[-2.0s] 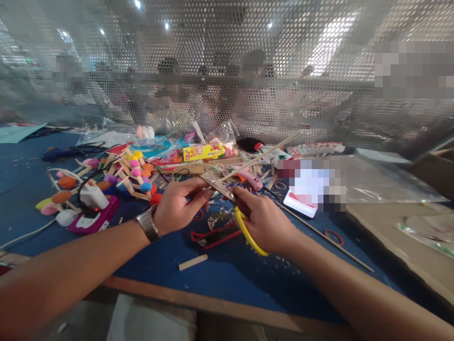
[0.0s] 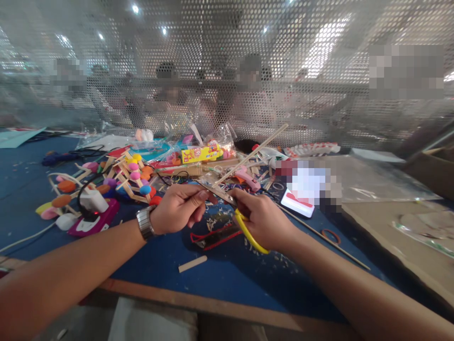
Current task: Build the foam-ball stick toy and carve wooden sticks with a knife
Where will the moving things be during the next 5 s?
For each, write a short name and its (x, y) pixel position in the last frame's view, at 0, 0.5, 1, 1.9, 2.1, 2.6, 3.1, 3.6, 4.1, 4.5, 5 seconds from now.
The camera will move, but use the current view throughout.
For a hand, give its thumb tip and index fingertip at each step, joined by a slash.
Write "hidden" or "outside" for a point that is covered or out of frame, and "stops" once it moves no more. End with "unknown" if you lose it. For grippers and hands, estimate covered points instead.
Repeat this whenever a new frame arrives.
long thin wooden stick: (245, 160) (244, 158) (246, 156) (241, 154) (238, 152) (223, 142) (241, 160) (240, 160) (241, 161) (237, 159) (231, 158)
left hand: (212, 191)/(216, 207) (212, 193)/(214, 213) (213, 194)/(215, 216) (212, 188)/(215, 204) (211, 187)/(217, 206) (203, 180)/(208, 202) (212, 187)/(211, 206) (216, 190)/(217, 206) (214, 190)/(215, 204) (213, 185)/(212, 202) (208, 185)/(207, 199)
right hand: (237, 216)/(224, 203) (239, 217)/(224, 205) (240, 218)/(222, 207) (240, 213)/(225, 201) (239, 213)/(223, 199) (239, 212)/(226, 201) (237, 215)/(227, 205) (236, 222)/(229, 216) (241, 227)/(230, 216) (238, 222)/(231, 214) (237, 215)/(228, 207)

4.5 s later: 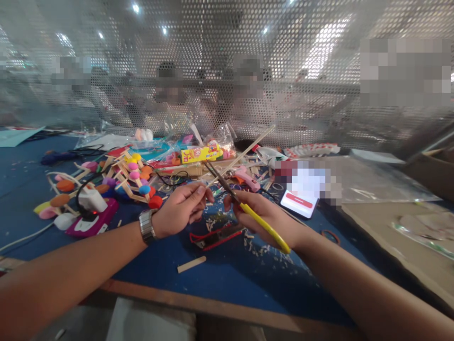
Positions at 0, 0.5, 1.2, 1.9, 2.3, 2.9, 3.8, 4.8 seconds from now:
scissors with yellow and red handles: (240, 204) (235, 205) (234, 207) (234, 210) (234, 213) (236, 216) (234, 212) (236, 208)
long thin wooden stick: (237, 159) (231, 158) (235, 162) (245, 168) (252, 174) (249, 174) (246, 169) (238, 170)
left hand: (213, 185)/(211, 203) (208, 185)/(207, 199) (207, 188)/(209, 202) (216, 195)/(216, 209) (218, 198)/(219, 214) (217, 201)/(219, 214) (218, 198)/(214, 212) (214, 195)/(215, 209)
right hand: (237, 222)/(230, 215) (237, 216)/(228, 207) (236, 215)/(223, 202) (232, 219)/(226, 209) (237, 222)/(226, 212) (238, 222)/(227, 210) (219, 219)/(215, 203) (218, 217)/(222, 211)

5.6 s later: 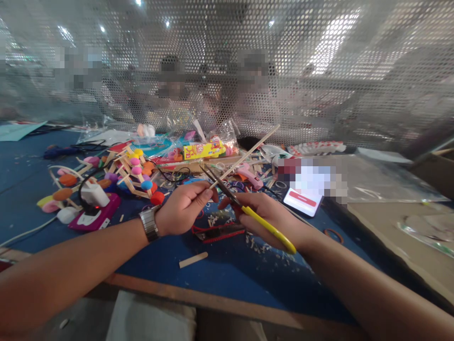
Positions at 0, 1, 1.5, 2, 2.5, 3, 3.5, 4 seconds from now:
left hand: (217, 189)/(213, 205) (216, 188)/(211, 205) (217, 186)/(212, 202) (217, 187)/(215, 203) (217, 190)/(216, 208) (218, 193)/(215, 215) (217, 191)/(216, 207) (213, 183)/(213, 198)
right hand: (240, 221)/(220, 215) (239, 228)/(219, 213) (234, 219)/(221, 209) (238, 211)/(227, 209) (238, 213)/(222, 200) (243, 216)/(222, 202) (241, 212)/(223, 194) (236, 206)/(224, 191)

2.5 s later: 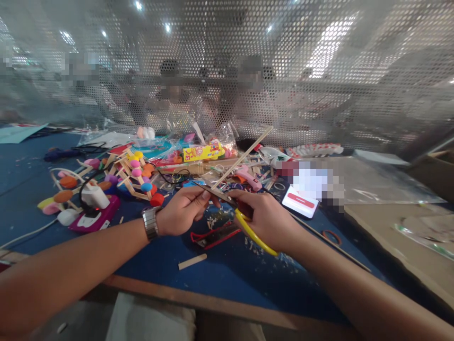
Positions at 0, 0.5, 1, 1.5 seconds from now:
left hand: (216, 192)/(215, 209) (216, 195)/(214, 216) (216, 193)/(215, 209) (212, 185)/(212, 200)

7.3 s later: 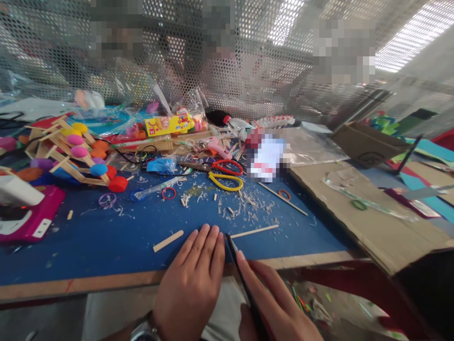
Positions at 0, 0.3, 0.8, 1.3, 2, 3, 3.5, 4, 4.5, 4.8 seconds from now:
right hand: (251, 306)/(233, 253) (255, 307)/(232, 256) (259, 302)/(235, 251) (252, 300)/(232, 248) (253, 302)/(232, 250) (252, 299)/(234, 246) (254, 304)/(236, 251) (246, 294)/(229, 243) (251, 301)/(233, 249) (248, 289)/(230, 240)

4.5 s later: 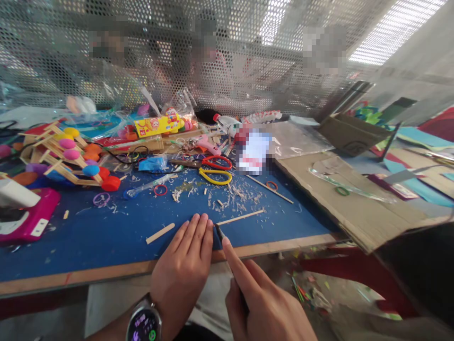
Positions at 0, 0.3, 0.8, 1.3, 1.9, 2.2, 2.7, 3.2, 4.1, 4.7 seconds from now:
right hand: (240, 286)/(222, 239) (236, 274)/(219, 231) (236, 280)/(219, 237) (236, 274)/(219, 232) (246, 287)/(229, 246) (241, 281)/(226, 240) (241, 279)/(226, 238) (238, 278)/(221, 232) (236, 276)/(220, 232) (237, 274)/(220, 232)

